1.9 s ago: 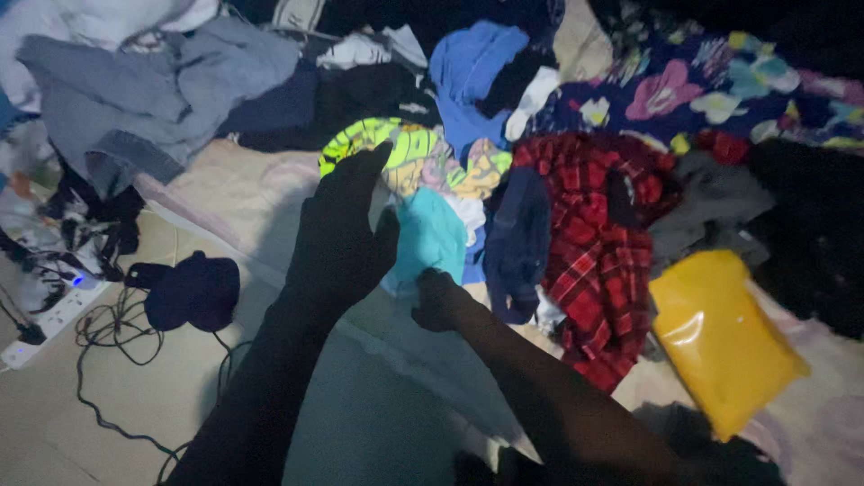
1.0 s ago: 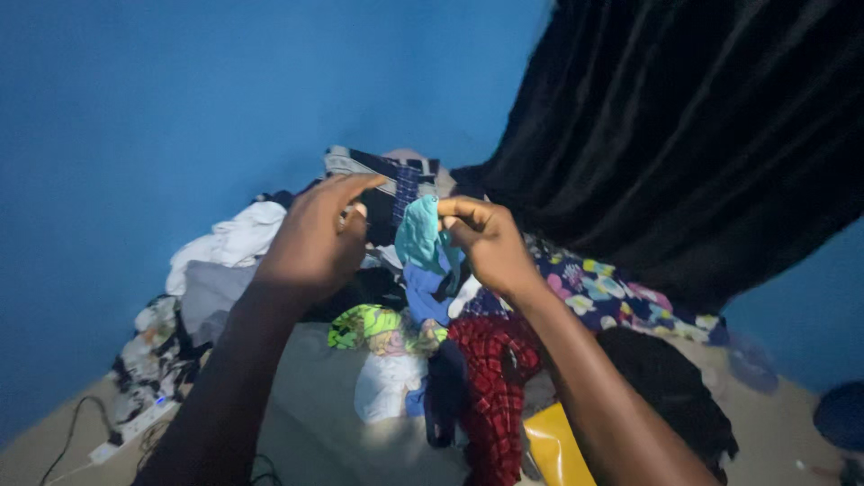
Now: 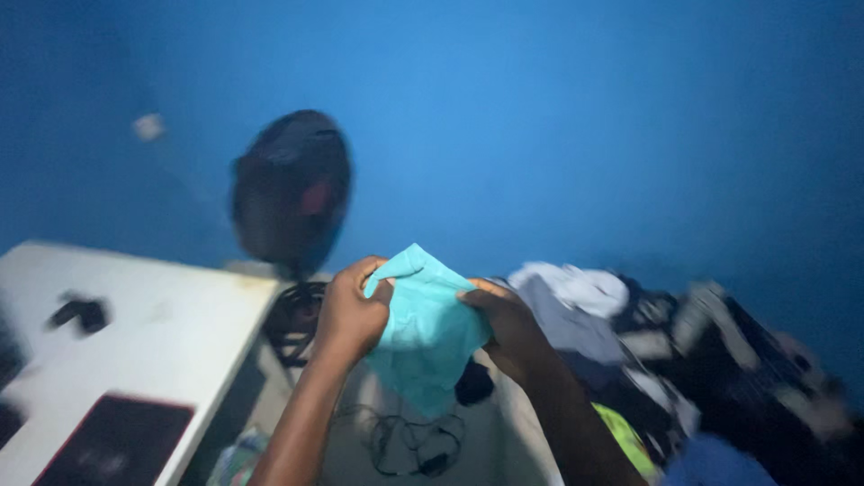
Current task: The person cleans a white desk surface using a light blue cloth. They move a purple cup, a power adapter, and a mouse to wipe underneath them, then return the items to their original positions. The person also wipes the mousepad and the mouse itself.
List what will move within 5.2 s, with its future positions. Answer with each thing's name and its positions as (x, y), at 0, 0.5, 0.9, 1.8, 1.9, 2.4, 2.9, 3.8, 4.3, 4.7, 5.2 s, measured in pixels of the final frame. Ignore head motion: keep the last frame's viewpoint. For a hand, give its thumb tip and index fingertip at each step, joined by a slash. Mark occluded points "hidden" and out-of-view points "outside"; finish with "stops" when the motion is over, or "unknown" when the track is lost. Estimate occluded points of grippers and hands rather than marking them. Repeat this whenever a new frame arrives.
light blue cloth: (421, 324) (172, 456) outside outside outside outside outside hidden hidden outside outside
left hand: (390, 277)/(396, 267) (51, 483)/(99, 460) outside unknown
right hand: (470, 296)/(456, 293) (198, 390)/(172, 408) outside outside outside outside outside unknown

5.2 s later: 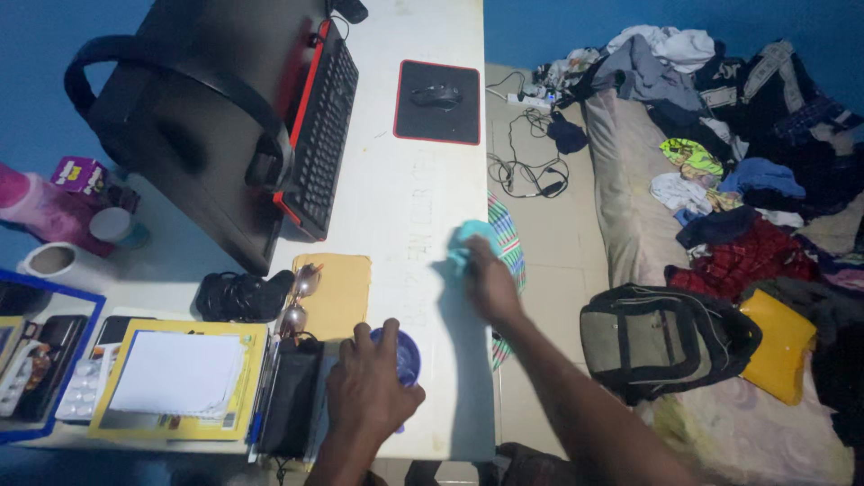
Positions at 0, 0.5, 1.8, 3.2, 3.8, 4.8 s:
light blue cloth: (470, 244) (456, 226) (365, 148) (407, 224) (598, 193) (716, 187)
left hand: (412, 392)/(391, 331) (430, 372)/(383, 305) (359, 223)/(339, 205) (391, 193)/(388, 184) (479, 192)/(461, 155) (646, 191)/(616, 143)
right hand: (471, 277)/(463, 255) (453, 252)/(461, 225) (375, 174)/(364, 158) (434, 252)/(410, 233) (628, 193)/(620, 181) (753, 182)/(733, 175)

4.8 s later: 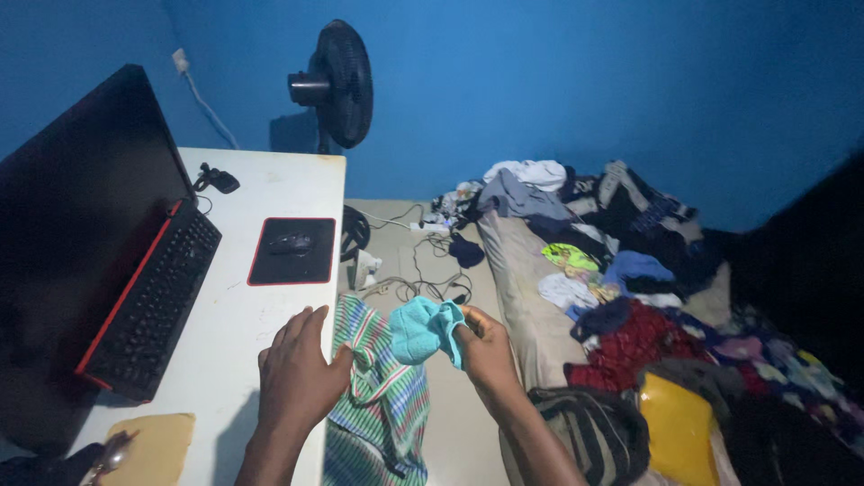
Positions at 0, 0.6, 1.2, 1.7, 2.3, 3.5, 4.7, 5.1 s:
light blue cloth: (427, 331) (468, 193) (431, 103) (388, 74) (308, 81) (248, 120) (216, 129) (214, 133)
black power adapter: (217, 180) (217, 180) (217, 180) (217, 180) (217, 180) (217, 180) (177, 176) (173, 192)
left hand: (346, 348)/(320, 307) (428, 216)/(397, 194) (402, 121)/(373, 109) (383, 96)/(356, 89) (322, 100)/(295, 99) (319, 106)/(307, 114) (213, 131)/(194, 135) (204, 147)/(193, 152)
right hand: (453, 323)/(441, 317) (484, 184)/(471, 178) (440, 93)/(431, 94) (392, 64)/(383, 65) (308, 71)/(298, 71) (243, 112)/(230, 115) (243, 133)/(230, 137) (224, 127)/(217, 133)

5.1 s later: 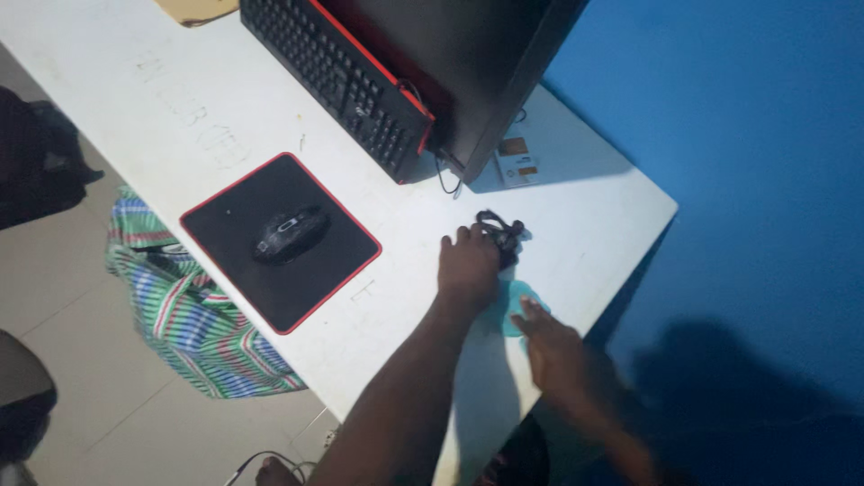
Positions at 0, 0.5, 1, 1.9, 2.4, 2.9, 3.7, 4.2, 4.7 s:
light blue cloth: (520, 308) (524, 209) (533, 221) (539, 235) (453, 317) (486, 258) (589, 187) (422, 309) (495, 346)
black power adapter: (499, 240) (392, 218) (341, 230) (328, 242) (374, 242) (439, 225) (442, 217) (356, 288) (289, 313)
left hand: (484, 269)/(481, 247) (402, 263)/(371, 235) (355, 280)/(314, 256) (338, 300)/(294, 273) (388, 292)/(351, 259) (450, 265)/(426, 243) (449, 256)/(429, 232) (364, 359)/(327, 318) (274, 410)/(230, 367)
right hand: (531, 335)/(519, 314) (512, 238)/(526, 214) (546, 261)/(542, 235) (544, 274)/(542, 239) (497, 338)/(472, 320) (500, 302)/(476, 282) (592, 219)/(588, 191) (425, 344)/(415, 318) (492, 400)/(492, 347)

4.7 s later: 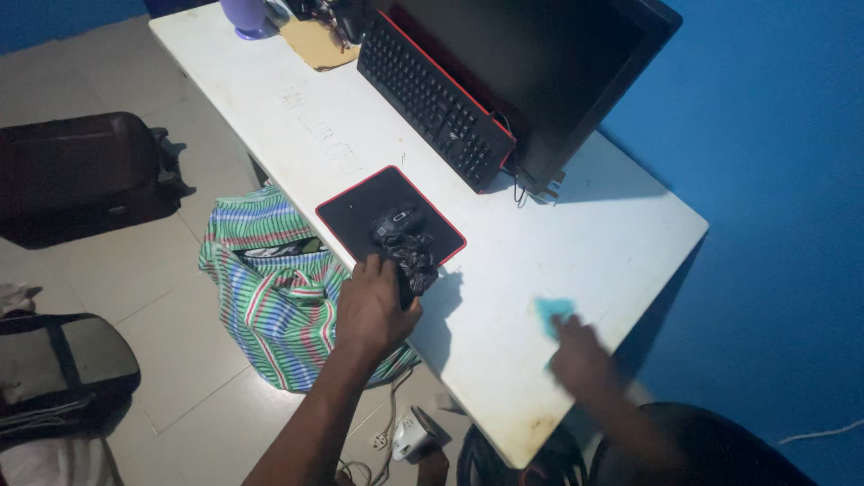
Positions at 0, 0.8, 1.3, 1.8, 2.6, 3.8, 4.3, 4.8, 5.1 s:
light blue cloth: (555, 315) (433, 280) (528, 241) (522, 264) (552, 261) (552, 261) (552, 261) (552, 261) (535, 273)
black power adapter: (412, 265) (389, 266) (423, 251) (444, 248) (545, 247) (546, 222) (554, 228) (562, 227) (562, 227)
left hand: (418, 307)/(391, 278) (391, 299)/(364, 273) (429, 273)/(406, 243) (462, 270)/(443, 241) (519, 266)/(515, 221) (471, 306)/(472, 268) (470, 309)/(472, 265) (465, 312)/(470, 265) (479, 297)/(473, 257)
right hand: (553, 357)/(553, 314) (447, 315)/(448, 299) (531, 266)/(531, 248) (525, 322)/(511, 300) (571, 230)/(571, 230) (544, 219)/(574, 208) (558, 226)/(578, 210) (513, 289)/(524, 262) (521, 285)/(514, 269)

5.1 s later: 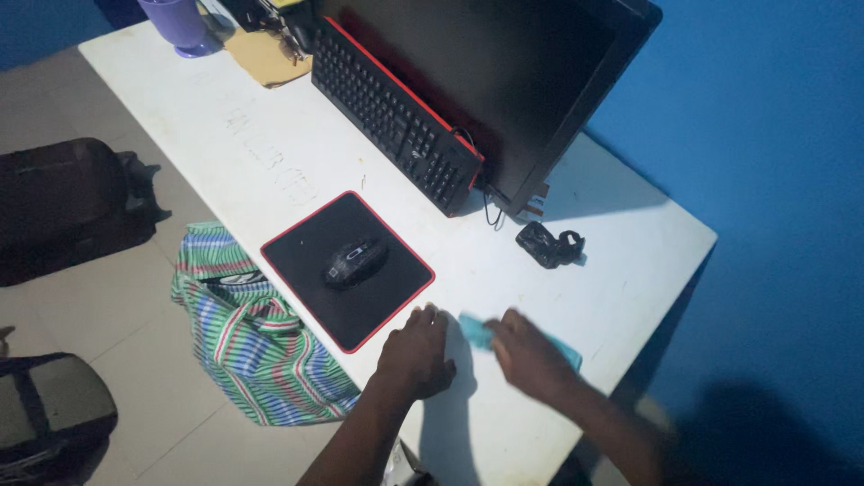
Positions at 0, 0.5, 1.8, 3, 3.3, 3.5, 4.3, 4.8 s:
light blue cloth: (506, 340) (538, 339) stops
white and orange box: (536, 201) (536, 201) (576, 232) (233, 469) outside (184, 480) (154, 423) outside
left hand: (444, 367)/(437, 315) (415, 379)/(406, 325) (425, 387)/(409, 333) outside outside outside outside/(45, 475) outside
right hand: (492, 349)/(485, 327) (522, 244)/(529, 219) (567, 269)/(609, 228) outside outside outside/(247, 455) (153, 431)/(158, 376) outside

